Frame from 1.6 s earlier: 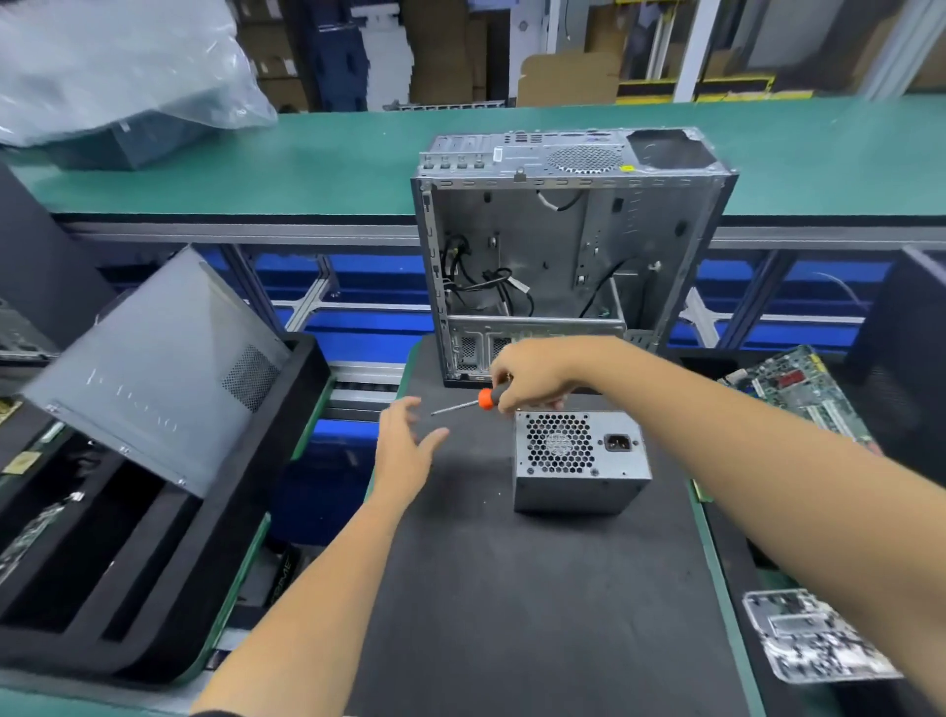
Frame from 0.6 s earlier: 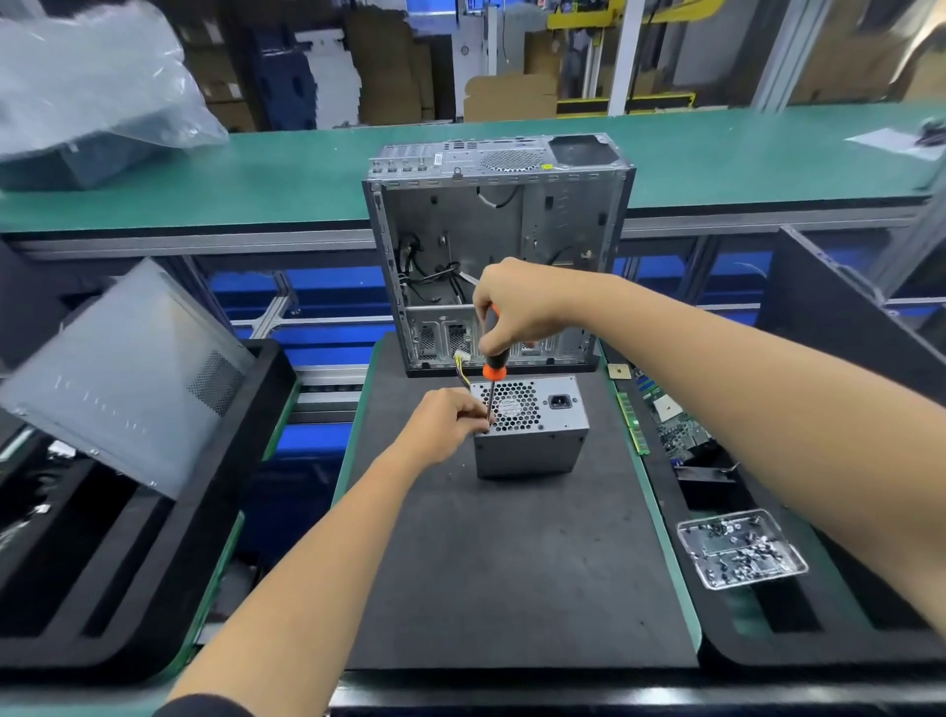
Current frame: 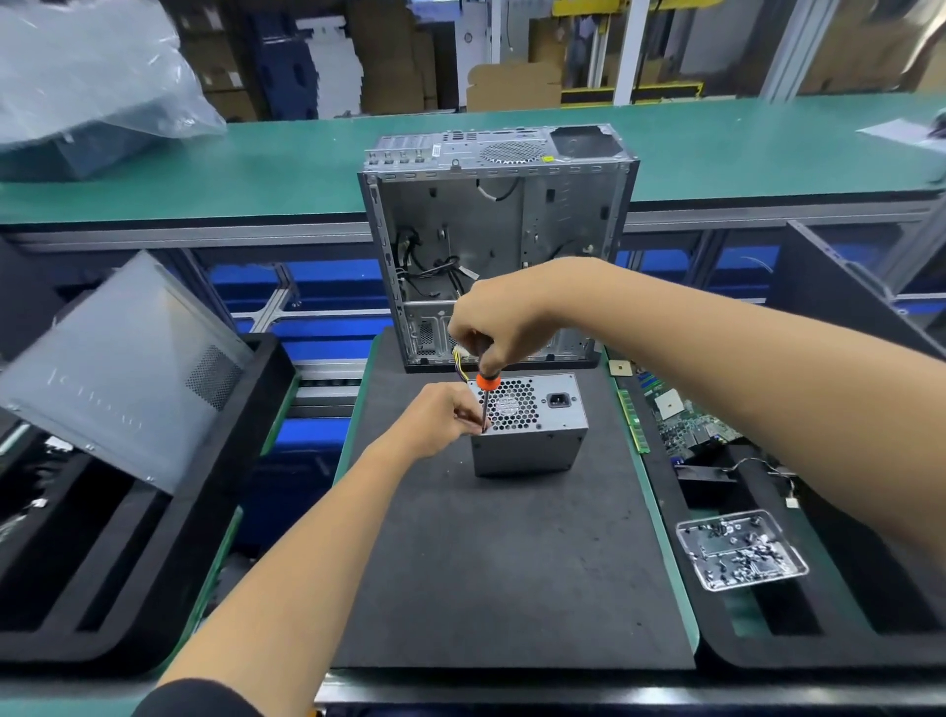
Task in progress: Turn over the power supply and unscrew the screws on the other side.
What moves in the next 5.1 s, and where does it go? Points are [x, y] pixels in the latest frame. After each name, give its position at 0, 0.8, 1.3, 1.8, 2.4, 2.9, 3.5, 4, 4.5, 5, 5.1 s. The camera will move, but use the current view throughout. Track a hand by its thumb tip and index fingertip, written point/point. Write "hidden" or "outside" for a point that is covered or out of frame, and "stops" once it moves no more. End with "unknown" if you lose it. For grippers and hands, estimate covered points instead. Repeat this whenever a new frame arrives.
right hand: [484, 363]/[492, 353] [468, 336]/[491, 326] [460, 321]/[493, 330] [462, 328]/[488, 330] [488, 357]/[461, 344] [493, 340]/[467, 335] [479, 344]/[459, 336] [480, 347]/[463, 334] [462, 331]/[479, 324] [460, 336]/[489, 332] [473, 348]/[476, 341]

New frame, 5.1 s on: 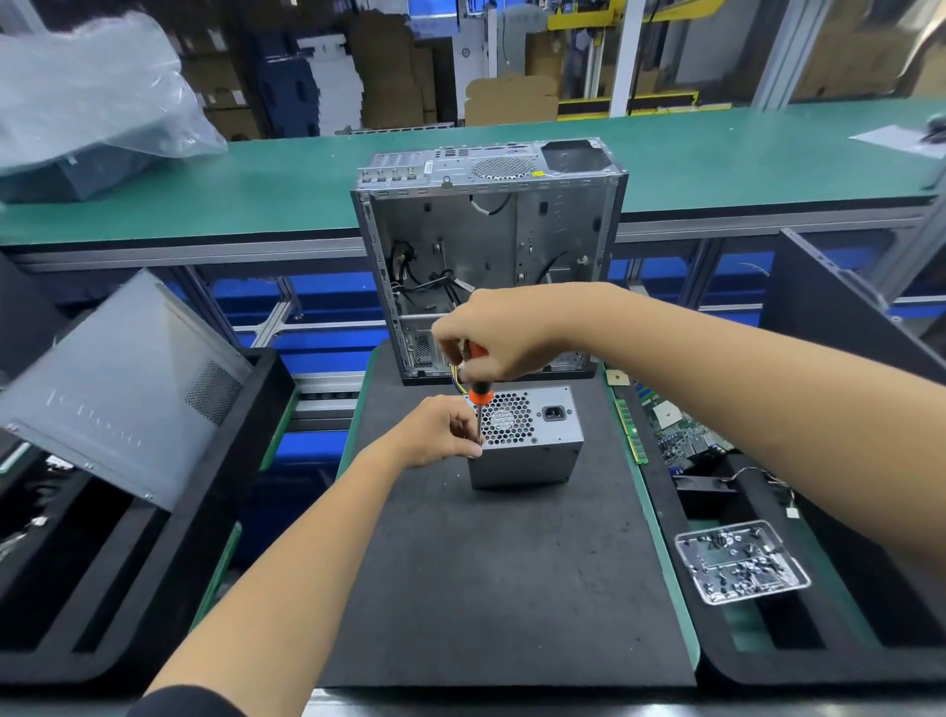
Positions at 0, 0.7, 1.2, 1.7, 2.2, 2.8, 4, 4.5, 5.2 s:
orange and black screwdriver: [480, 393] [504, 370] [467, 330] [444, 352] [449, 362] [510, 349] [549, 383] [547, 378] [540, 379]
left hand: [475, 453]/[470, 446] [468, 423]/[467, 419] [402, 415]/[412, 412] [380, 446]/[394, 447] [389, 450]/[397, 449] [477, 393]/[477, 394] [529, 443]/[539, 443] [526, 435]/[533, 435] [527, 435]/[531, 435]
right hand: [463, 364]/[466, 357] [502, 364]/[517, 348] [480, 330]/[503, 324] [453, 350]/[464, 339] [452, 362]/[465, 349] [510, 353]/[524, 338] [540, 353]/[566, 345] [536, 351]/[566, 343] [494, 355]/[555, 346]

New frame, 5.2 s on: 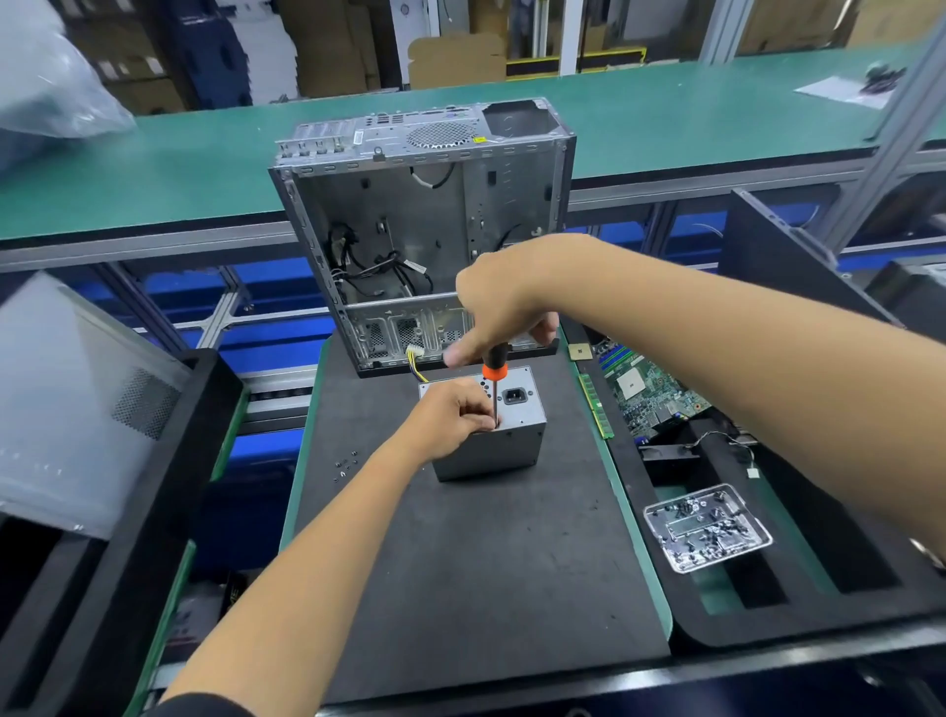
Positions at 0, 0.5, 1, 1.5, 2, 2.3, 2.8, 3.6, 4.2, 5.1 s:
right hand: [442, 348]/[508, 332] [478, 353]/[478, 351] [482, 353]/[457, 332] [474, 339]/[479, 323] [461, 320]/[488, 313] [480, 344]/[458, 329] [477, 340]/[465, 326] [459, 311]/[489, 314] [501, 329]/[471, 324] [493, 339]/[471, 331]

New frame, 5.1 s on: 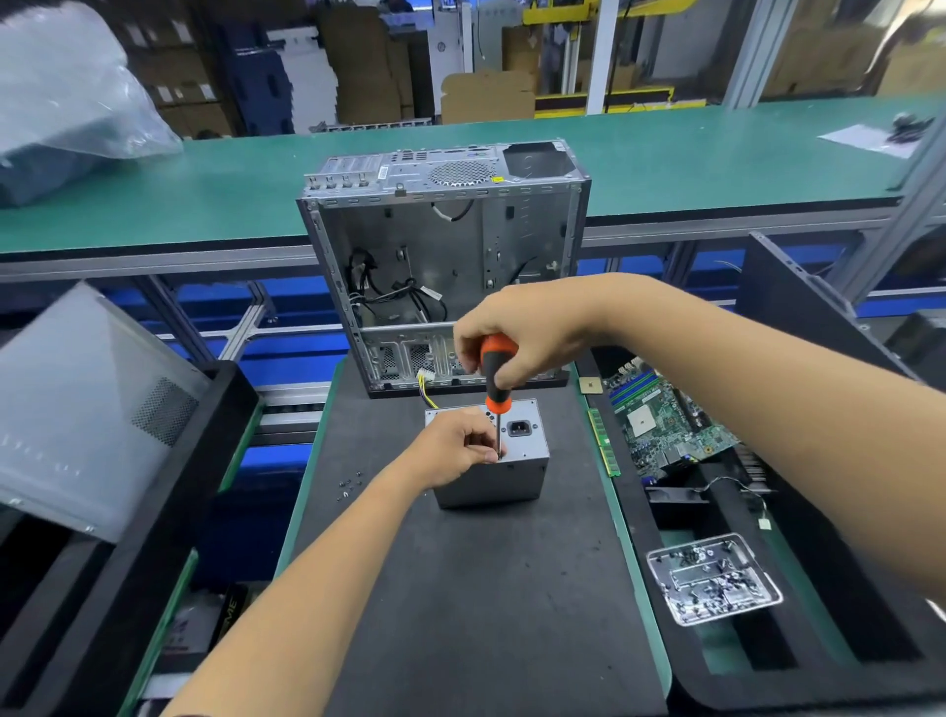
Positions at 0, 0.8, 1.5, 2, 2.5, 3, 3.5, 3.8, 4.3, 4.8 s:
orange and black screwdriver: [498, 398] [498, 397] [504, 397] [514, 391] [526, 376] [466, 346] [400, 371] [398, 376] [399, 375] [417, 375]
left hand: [491, 457]/[497, 454] [488, 454]/[494, 453] [484, 452]/[494, 456] [492, 449]/[498, 452] [494, 443]/[495, 448] [487, 435]/[486, 441] [356, 433]/[363, 431] [338, 454]/[351, 454] [336, 462]/[354, 462] [380, 418]/[372, 394]
right hand: [496, 374]/[475, 365] [474, 354]/[490, 356] [475, 370]/[498, 360] [503, 355]/[515, 348] [513, 333]/[533, 331] [485, 317]/[496, 332] [430, 369]/[429, 374] [406, 385]/[423, 371] [409, 382]/[422, 369] [425, 382]/[444, 367]

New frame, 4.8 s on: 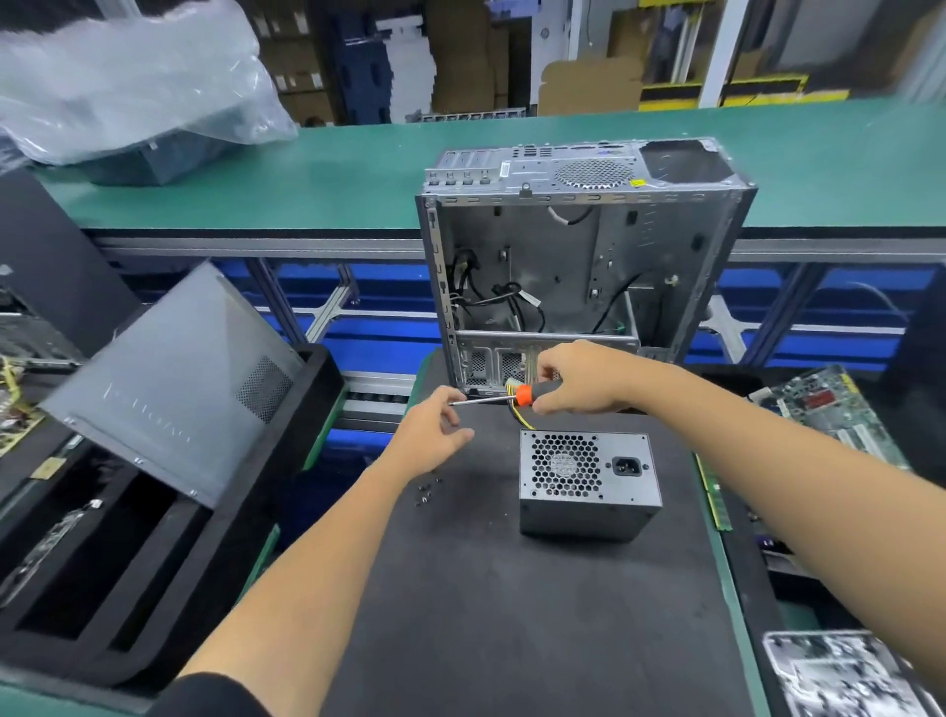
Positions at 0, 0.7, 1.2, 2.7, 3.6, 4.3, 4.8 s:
orange and black screwdriver: [522, 395] [650, 386] [649, 403] [634, 413] stops
left hand: [471, 430]/[465, 404] [611, 439]/[618, 449] [607, 450]/[617, 454] [605, 461]/[612, 463] stops
right hand: [531, 404]/[551, 389] [628, 352]/[660, 337] [622, 358]/[652, 349] [607, 397]/[622, 379] [611, 389]/[597, 368] [608, 354]/[634, 353] [595, 368]/[626, 360]

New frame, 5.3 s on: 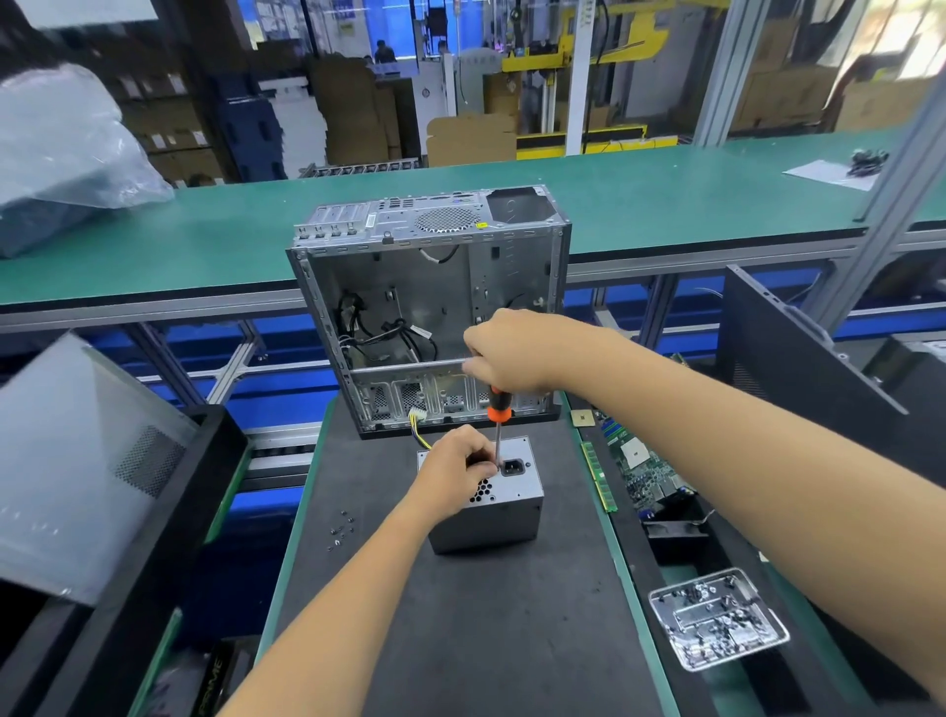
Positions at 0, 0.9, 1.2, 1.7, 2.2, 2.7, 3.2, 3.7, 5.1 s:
right hand: [463, 360]/[488, 358] [454, 360]/[500, 365] [479, 391]/[474, 374] [455, 371]/[484, 366] [455, 352]/[486, 350] [465, 368]/[478, 360] [496, 394]/[476, 378] [469, 379]/[495, 368] [483, 384]/[490, 367]

